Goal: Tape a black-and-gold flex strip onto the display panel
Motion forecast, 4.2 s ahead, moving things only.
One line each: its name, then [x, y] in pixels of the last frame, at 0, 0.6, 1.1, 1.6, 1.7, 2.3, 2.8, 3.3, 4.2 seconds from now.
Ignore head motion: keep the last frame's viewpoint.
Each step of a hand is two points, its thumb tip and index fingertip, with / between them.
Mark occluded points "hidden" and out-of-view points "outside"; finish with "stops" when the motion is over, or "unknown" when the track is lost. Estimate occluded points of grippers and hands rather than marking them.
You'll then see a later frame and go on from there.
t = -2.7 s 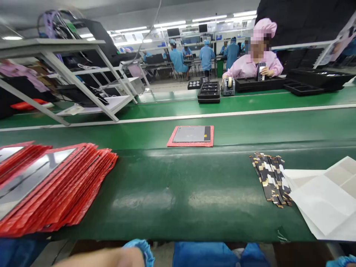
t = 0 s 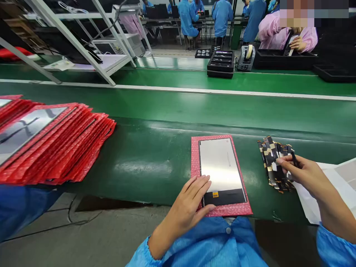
black-and-gold flex strip: [280, 165] [240, 167] [227, 165] [222, 163] [222, 163] [218, 166] [217, 166] stops
black tweezers: [294, 159] [255, 170] [233, 176] [226, 169] [226, 169] [221, 174] [221, 173] stops
left hand: [209, 204]/[214, 186] [205, 196]/[211, 181] unknown
right hand: [279, 161]/[278, 163] [241, 173]/[244, 176] [219, 181]/[221, 186] [216, 173]/[219, 179] [216, 173]/[219, 180] [213, 179]/[215, 184] [213, 179]/[215, 184] [211, 180]/[218, 185] [211, 178]/[219, 183]

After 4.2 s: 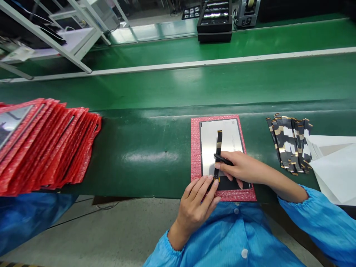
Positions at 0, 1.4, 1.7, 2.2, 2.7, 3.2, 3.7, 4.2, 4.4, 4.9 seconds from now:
black-and-gold flex strip: [218, 154] [244, 150] stops
black tweezers: [223, 159] outside outside outside outside outside outside outside outside outside
grey tape piece: hidden hidden hidden hidden hidden hidden outside outside outside [353, 201]
white backing sheet with grey tape pieces: [337, 171] [337, 171] [349, 161] [350, 158] [310, 155] [308, 156] [310, 157] [314, 160] [319, 162] [339, 159]
left hand: [218, 198]/[222, 186] [278, 187]/[306, 180] outside [344, 190]/outside [354, 154]/outside [349, 155]/outside [348, 153]/outside outside outside [337, 159]/[303, 150]
right hand: [215, 167]/[224, 171] outside outside outside outside outside outside outside outside outside

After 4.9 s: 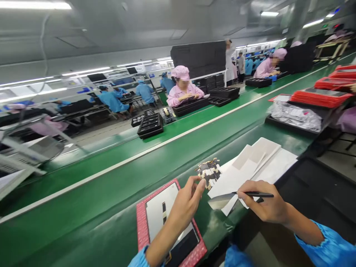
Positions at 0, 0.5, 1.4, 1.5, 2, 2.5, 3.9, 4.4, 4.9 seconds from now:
black tweezers: [256, 194] [210, 221] [207, 213] [207, 213] [207, 214] stops
grey tape piece: [220, 201] [179, 236] [183, 244] stops
left hand: [204, 183]/[204, 183] [167, 244]/[177, 260] [177, 261]/outside [177, 262]/outside [176, 261]/outside [175, 260]/outside [174, 265]/outside outside/[177, 257] outside/[177, 262]
right hand: [241, 197]/[239, 199] [199, 228]/[195, 231] [197, 221]/[198, 224] [197, 222]/[198, 224] [196, 222]/[198, 226] stops

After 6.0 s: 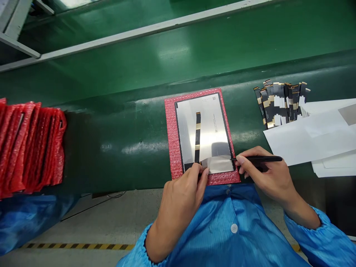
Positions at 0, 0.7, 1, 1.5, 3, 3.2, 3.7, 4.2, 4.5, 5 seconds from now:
black tweezers: [260, 159] [260, 160] [260, 159] [260, 158] [241, 167] [242, 168] [240, 168] [262, 164] [261, 164] [258, 162]
left hand: [204, 174]/[207, 168] [193, 175]/[190, 162] [229, 188]/[231, 170] [202, 193]/[202, 177] [218, 179]/[217, 163] [217, 180]/[218, 165] [209, 184]/[214, 172] [169, 161]/[166, 150] [201, 169]/[193, 149] [187, 166]/[187, 149]
right hand: [239, 159]/[238, 160] [240, 159]/[238, 161] [241, 159]/[239, 161] [241, 159]/[240, 159] [248, 170]/[225, 168] [247, 170]/[225, 167] [245, 172]/[224, 169] [251, 165]/[244, 154] [248, 165]/[242, 156] [247, 164]/[240, 151]

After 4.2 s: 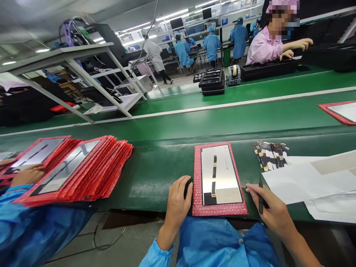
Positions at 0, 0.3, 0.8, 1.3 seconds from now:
black tweezers: [260, 196] [259, 195] [257, 194] [251, 194]
left hand: [193, 187]/[193, 178] [216, 196]/[212, 178] [205, 192]/[208, 178] [195, 158]/[192, 157]
right hand: [253, 197]/[247, 187] [250, 196]/[245, 187] [249, 195]/[243, 184] [243, 200]/[237, 186]

